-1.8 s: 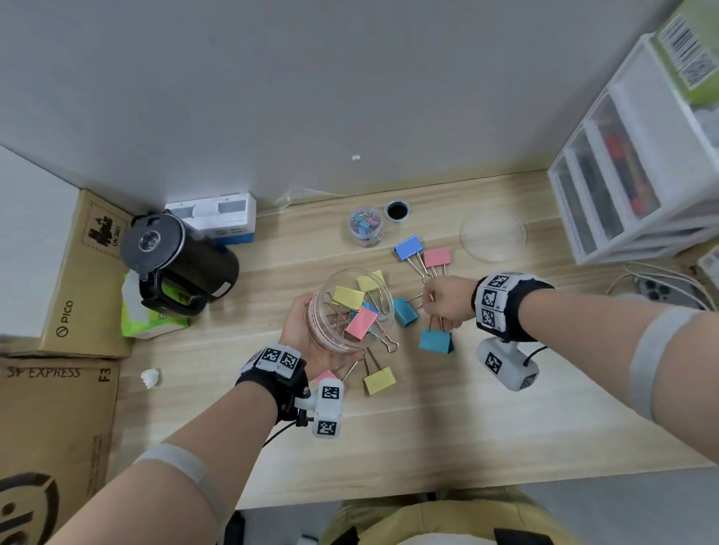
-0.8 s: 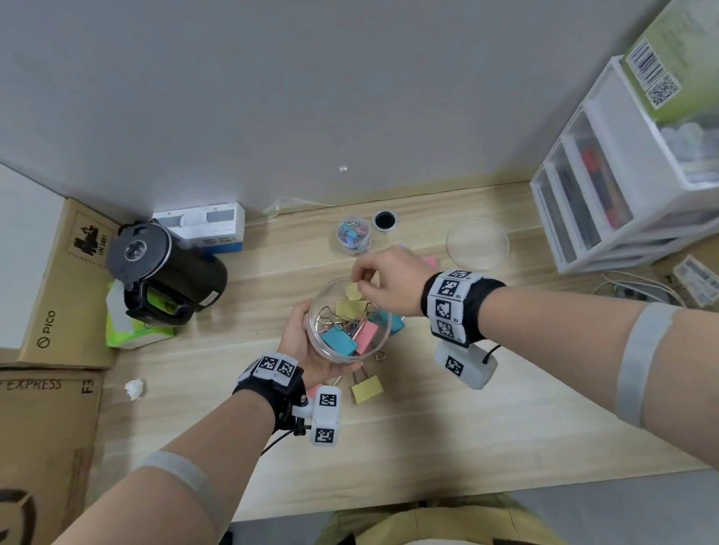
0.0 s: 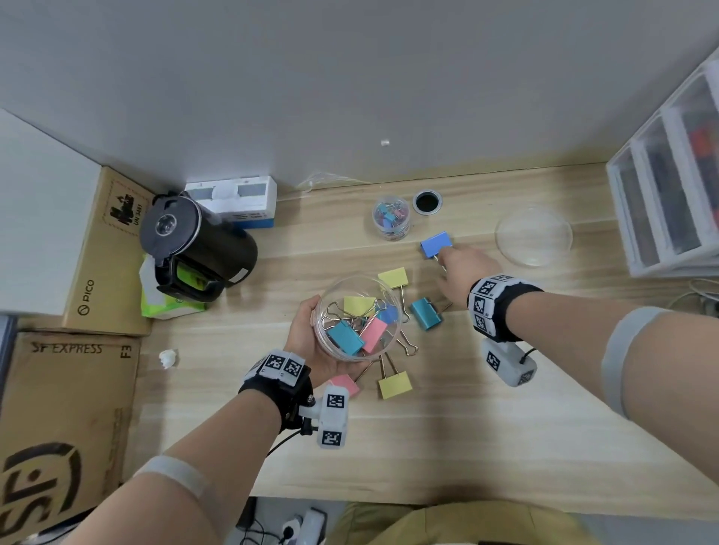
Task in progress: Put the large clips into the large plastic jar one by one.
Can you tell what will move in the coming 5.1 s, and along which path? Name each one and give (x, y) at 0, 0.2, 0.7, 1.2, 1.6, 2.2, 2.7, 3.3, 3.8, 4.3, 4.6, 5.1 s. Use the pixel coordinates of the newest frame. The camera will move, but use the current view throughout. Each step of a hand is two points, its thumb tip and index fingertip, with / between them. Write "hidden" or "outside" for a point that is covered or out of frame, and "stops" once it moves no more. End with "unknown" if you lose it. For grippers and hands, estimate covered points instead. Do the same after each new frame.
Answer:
large clear plastic jar: (356, 320) (354, 321) (359, 317) (362, 304) (367, 312) (346, 327) (354, 322) (348, 325) (359, 316) (350, 316) (355, 325) (344, 326)
teal binder clip: (345, 338) (343, 339) (347, 333) (363, 321) (360, 331) (339, 348) (346, 343) (342, 345) hidden hidden hidden hidden
blue binder clip: (436, 245) (437, 244) (422, 245) (353, 289) (343, 302) (321, 319) (329, 314) (323, 321) (325, 313) (329, 304) (322, 311) (312, 321)
pink binder clip: (475, 260) (475, 260) (475, 260) (475, 260) (475, 260) hidden hidden (408, 277) (358, 335) (345, 310) (337, 316) (332, 310)
teal binder clip: (426, 314) (426, 314) (426, 314) (426, 314) (426, 314) (426, 314) (424, 319) (390, 273) (345, 327) (348, 328) (350, 337) (331, 343)
left hand: (331, 297)/(367, 316) (327, 300)/(362, 315) (331, 297)/(367, 314) (347, 284)/(378, 300) (340, 291)/(376, 308) (322, 308)/(357, 319) (328, 304)/(363, 315) (319, 309)/(357, 322) (341, 299)/(376, 312) (329, 298)/(372, 310) (336, 302)/(381, 319) (313, 307)/(358, 318)
right hand: (443, 273)/(445, 264) (448, 273)/(445, 265) (441, 268)/(431, 267) (382, 301)/(376, 304) (391, 276)/(382, 274) (469, 264)/(471, 251) (420, 317)/(418, 292) (385, 299)/(395, 268) (360, 345)/(336, 319) (357, 321)/(348, 283) (363, 300)/(346, 297) (361, 271)/(358, 271)

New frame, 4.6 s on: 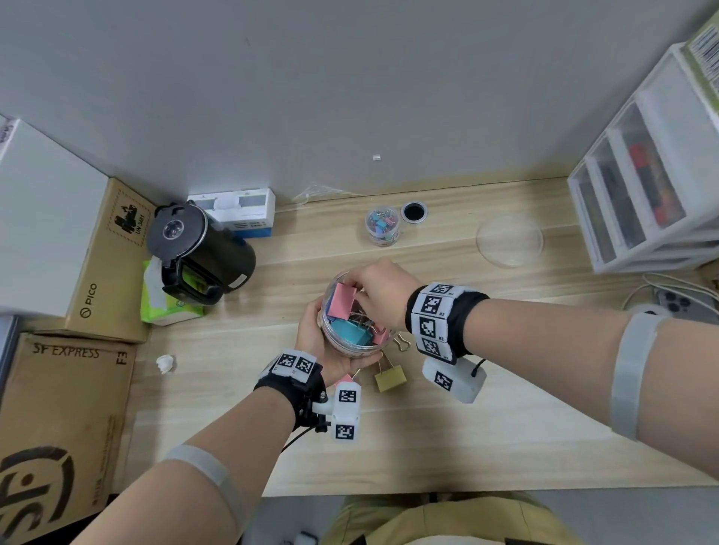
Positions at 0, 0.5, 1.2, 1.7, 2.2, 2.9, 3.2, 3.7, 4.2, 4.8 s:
large clear plastic jar: (354, 317) (342, 320) (305, 337) (306, 322) (307, 322) (325, 309) (336, 306) (345, 315) (347, 316) (350, 321)
blue binder clip: (324, 304) (314, 315) (279, 334) (281, 319) (281, 317) (298, 303) (312, 297) hidden hidden hidden
pink binder clip: (342, 300) (335, 300) (295, 318) (295, 302) (297, 301) (315, 289) (323, 290) hidden hidden (339, 304)
teal binder clip: (348, 331) (330, 339) (298, 359) (299, 345) (299, 345) (316, 326) (318, 325) (321, 324) (324, 323) (326, 328)
blue binder clip: (379, 314) (379, 314) (377, 316) (371, 295) (378, 298) (369, 258) (338, 287) (328, 310) (343, 298) (361, 322)
yellow binder clip: (385, 278) (385, 278) (385, 278) (385, 278) (382, 273) (347, 248) (330, 316) (355, 335) (352, 338) (353, 343)
left hand: (337, 295)/(378, 313) (314, 302)/(355, 314) (278, 321)/(319, 329) (281, 307)/(319, 315) (282, 307)/(319, 314) (298, 288)/(337, 303) (311, 287)/(348, 303) (321, 293)/(356, 308) (323, 298)/(361, 310) (324, 300)/(359, 313)
right hand: (362, 292)/(346, 291) (360, 264)/(358, 264) (383, 326)/(388, 304) (389, 306)/(390, 294) (396, 306)/(396, 291) (379, 264)/(371, 251) (358, 287)/(341, 286) (354, 301)/(338, 296) (361, 292)/(371, 289) (366, 273)/(353, 294)

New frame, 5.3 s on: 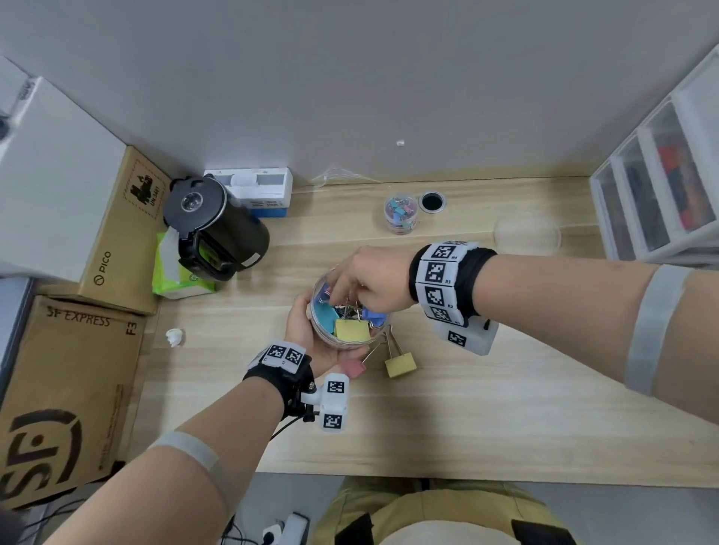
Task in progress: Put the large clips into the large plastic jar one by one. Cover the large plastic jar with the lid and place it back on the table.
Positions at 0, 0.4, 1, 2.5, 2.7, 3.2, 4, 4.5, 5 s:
large clear plastic jar: (347, 314) (315, 321) (295, 346) (325, 318) (341, 306) (357, 299) (371, 300) (377, 302) (392, 280)
blue binder clip: hidden (286, 307) (268, 333) hidden hidden hidden hidden hidden hidden
pink binder clip: (328, 295) (306, 301) (286, 327) (315, 299) hidden hidden hidden hidden hidden
teal binder clip: (325, 316) (290, 332) (270, 357) (300, 326) hidden hidden hidden hidden hidden
blue binder clip: (374, 317) (339, 315) (319, 341) (350, 313) (370, 319) (384, 306) (397, 309) (401, 306) (415, 284)
yellow binder clip: (352, 329) (318, 344) (297, 369) (327, 340) (348, 330) (364, 323) (376, 324) (382, 324) (396, 301)
yellow binder clip: (400, 364) (400, 364) (389, 368) (356, 278) (336, 311) (360, 274) (374, 268) (375, 275) (391, 253)
pink binder clip: (353, 366) (353, 366) (358, 362) (356, 262) (332, 292) (337, 305) (349, 306) (354, 309) (368, 287)
left hand: (326, 288)/(363, 302) (288, 305)/(329, 312) (268, 330)/(307, 336) (299, 300)/(337, 311) (320, 287)/(355, 300) (335, 283)/(374, 297) (351, 280)/(387, 299) (355, 283)/(389, 297) (373, 257)/(401, 279)
right hand: (365, 288)/(333, 305) (364, 263)/(350, 265) (403, 343)/(392, 342) (370, 288)/(364, 273) (357, 303)/(348, 299) (378, 280)/(394, 271) (389, 267)/(412, 282) (509, 253)/(524, 223) (503, 257)/(524, 231)

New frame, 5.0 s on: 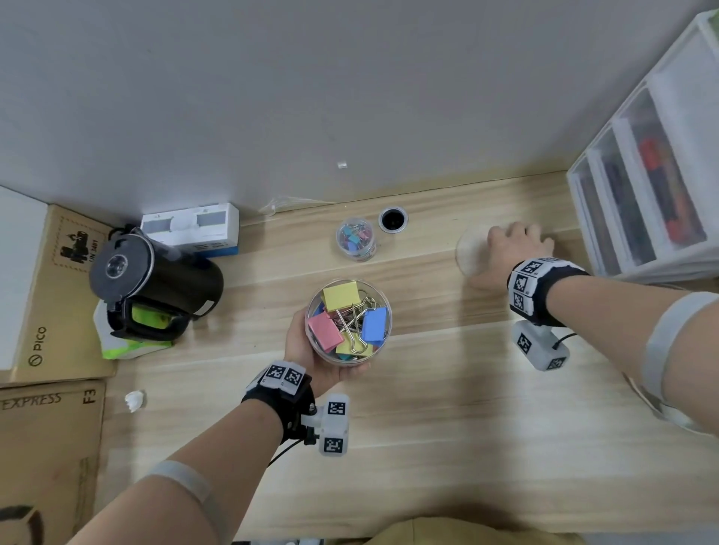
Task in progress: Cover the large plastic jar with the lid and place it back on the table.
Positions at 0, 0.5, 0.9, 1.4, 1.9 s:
large clear plastic jar: (348, 323) (340, 319) (330, 328) (338, 339) (394, 320)
clear round lid: (488, 252) (364, 291) (331, 319) (340, 335) (397, 315)
yellow binder clip: (342, 296) (337, 289) (333, 294) (341, 312) (394, 300)
pink binder clip: (326, 330) (322, 324) (322, 328) (338, 342) (386, 327)
left hand: (322, 304)/(362, 316) (312, 300)/(355, 312) (303, 309)/(346, 322) (317, 317)/(356, 334) (364, 294)/(377, 317)
right hand: (474, 278)/(495, 244) (357, 335)/(362, 265) (326, 368)/(340, 291) (320, 383)/(335, 281) (379, 361)/(390, 268)

